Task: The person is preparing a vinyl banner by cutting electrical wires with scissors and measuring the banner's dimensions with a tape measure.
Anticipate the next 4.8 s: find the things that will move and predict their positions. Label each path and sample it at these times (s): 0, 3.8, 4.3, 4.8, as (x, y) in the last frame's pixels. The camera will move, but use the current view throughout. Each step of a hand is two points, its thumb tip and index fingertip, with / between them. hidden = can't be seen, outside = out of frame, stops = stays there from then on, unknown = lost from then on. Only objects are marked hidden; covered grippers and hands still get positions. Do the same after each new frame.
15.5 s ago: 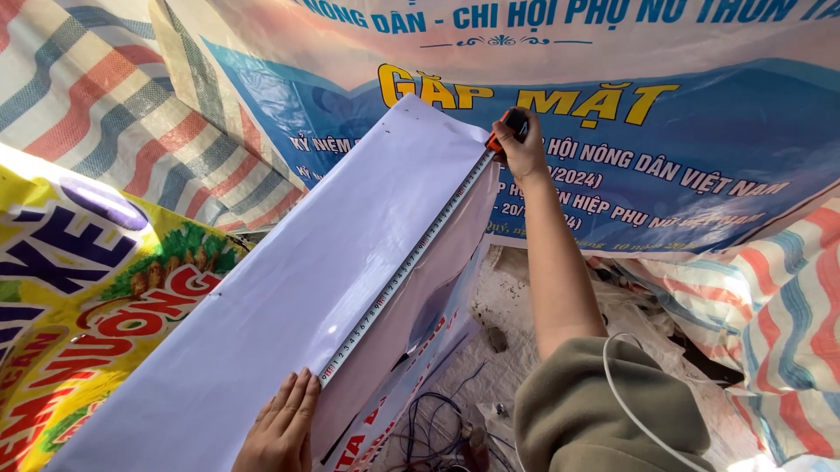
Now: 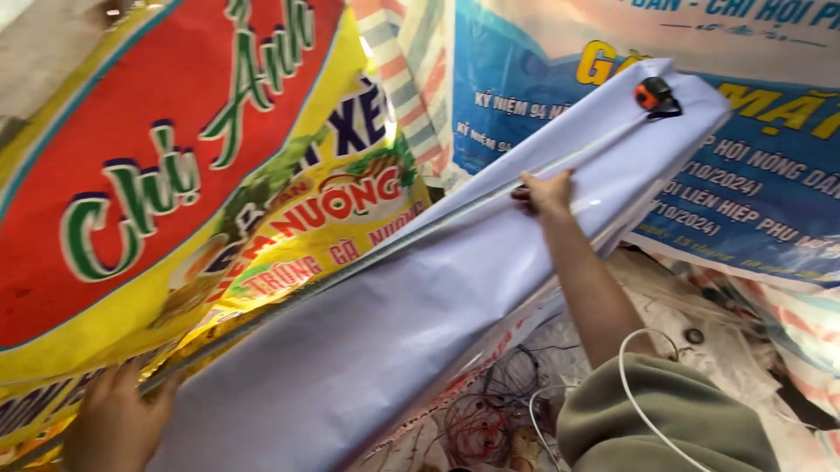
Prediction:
orange and black tape measure: (655, 97) (210, 375) (235, 362) (305, 319)
left hand: (182, 374)/(137, 362) (198, 381)/(180, 397) (215, 370)/(188, 372) (198, 390)/(171, 378)

